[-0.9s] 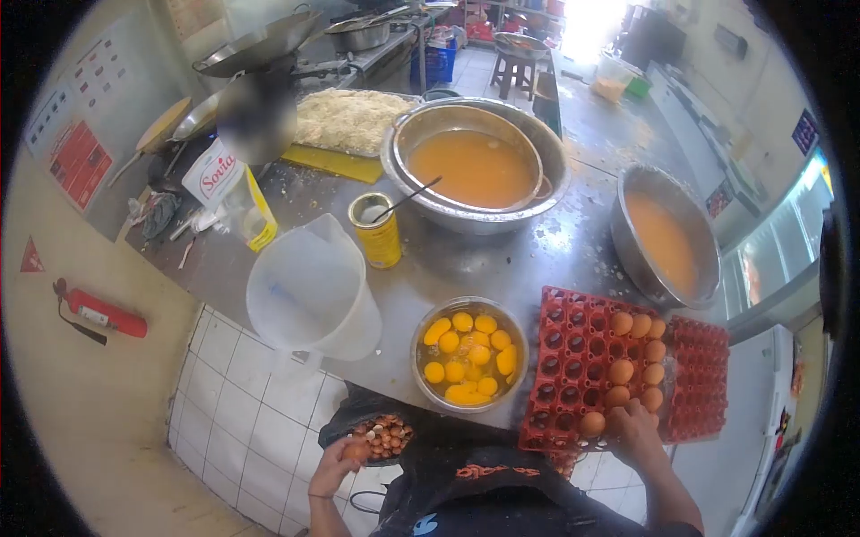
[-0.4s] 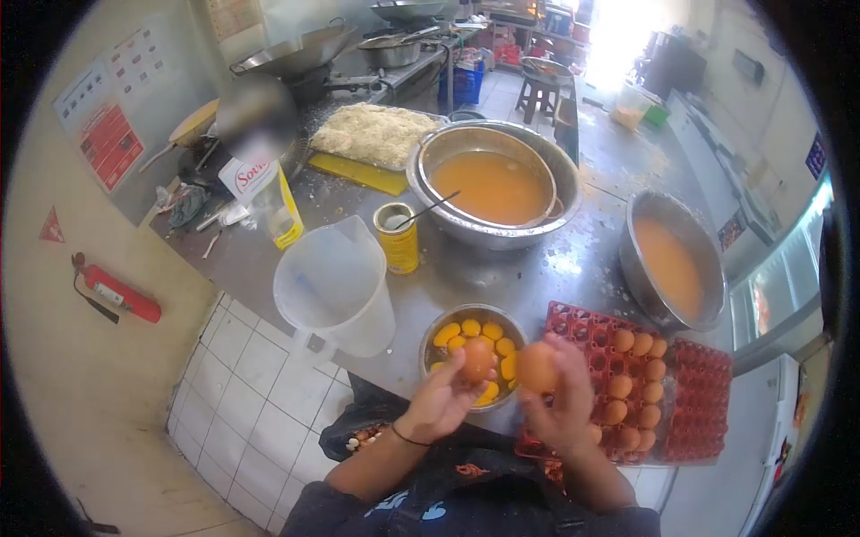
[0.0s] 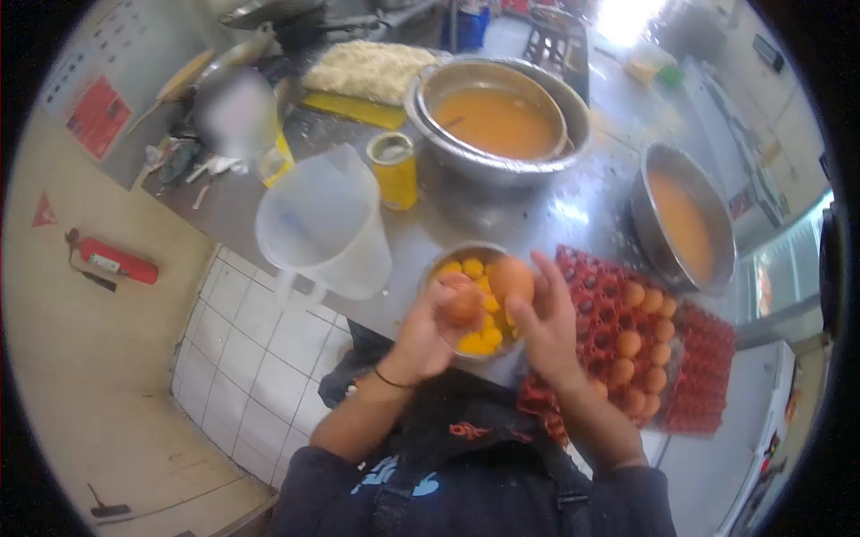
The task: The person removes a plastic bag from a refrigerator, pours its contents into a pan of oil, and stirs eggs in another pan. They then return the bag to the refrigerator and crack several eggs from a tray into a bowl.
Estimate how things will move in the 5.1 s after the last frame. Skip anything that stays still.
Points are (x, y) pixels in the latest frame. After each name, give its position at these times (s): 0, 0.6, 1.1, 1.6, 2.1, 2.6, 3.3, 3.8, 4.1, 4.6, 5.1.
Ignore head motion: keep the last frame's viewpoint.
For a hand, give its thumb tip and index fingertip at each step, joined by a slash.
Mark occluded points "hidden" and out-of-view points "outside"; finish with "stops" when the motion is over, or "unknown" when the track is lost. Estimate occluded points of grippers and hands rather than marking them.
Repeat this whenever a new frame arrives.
steel mixing bowl: (474, 301) (474, 301) (474, 301) (474, 301) (474, 301) (474, 301) (474, 301) (478, 300) (494, 285) (509, 189) (470, 144)
clear plastic measuring jug: (325, 228) (325, 228) (325, 228) (325, 228) (325, 228) (325, 228) (325, 228) (330, 221) (320, 246) (379, 233) (390, 228)
brown egg: (460, 303) (461, 294) (436, 304) (409, 313) (383, 322) (416, 323) (339, 359) hidden hidden hidden hidden
brown egg: (511, 281) (504, 282) (484, 288) hidden hidden hidden hidden hidden hidden hidden hidden
brown egg: (628, 344) (628, 344) (628, 344) (626, 341) (613, 315) (613, 315) (607, 338) stops
left hand: (451, 290)/(466, 280) (490, 303)/(486, 264) (474, 313)/(467, 261) (348, 408)/(338, 389) (375, 329)/(388, 307) (389, 322)/(415, 300) (319, 351)/(338, 338) (326, 327)/(325, 307) (348, 347)/(348, 346) (412, 342)/(413, 306) (445, 331)/(428, 307)
right hand: (514, 297)/(520, 268) (508, 304)/(511, 264) (510, 317)/(501, 261) (625, 359)/(623, 344) (613, 319)/(607, 295) (602, 326)/(625, 300) (503, 355)/(511, 350) (493, 346)/(484, 341) (513, 336)/(505, 327) (560, 258)/(533, 255) (526, 197)/(518, 195)

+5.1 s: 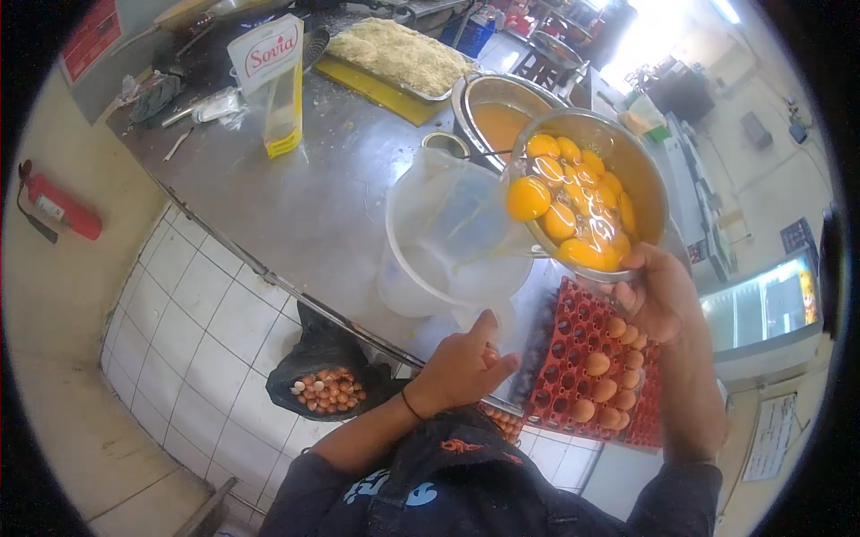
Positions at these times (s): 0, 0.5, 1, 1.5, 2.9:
steel mixing bowl: (587, 195) (583, 175) (558, 164) (629, 266) (513, 345)
left hand: (516, 358)/(492, 332) (520, 355)/(501, 325) (520, 354)/(503, 318) (419, 452)/(404, 420) (242, 500)/(227, 476)
right hand: (629, 258)/(605, 248) (619, 235)/(611, 218) (601, 235)/(628, 172) (599, 308)/(641, 283) (562, 430)/(587, 419)

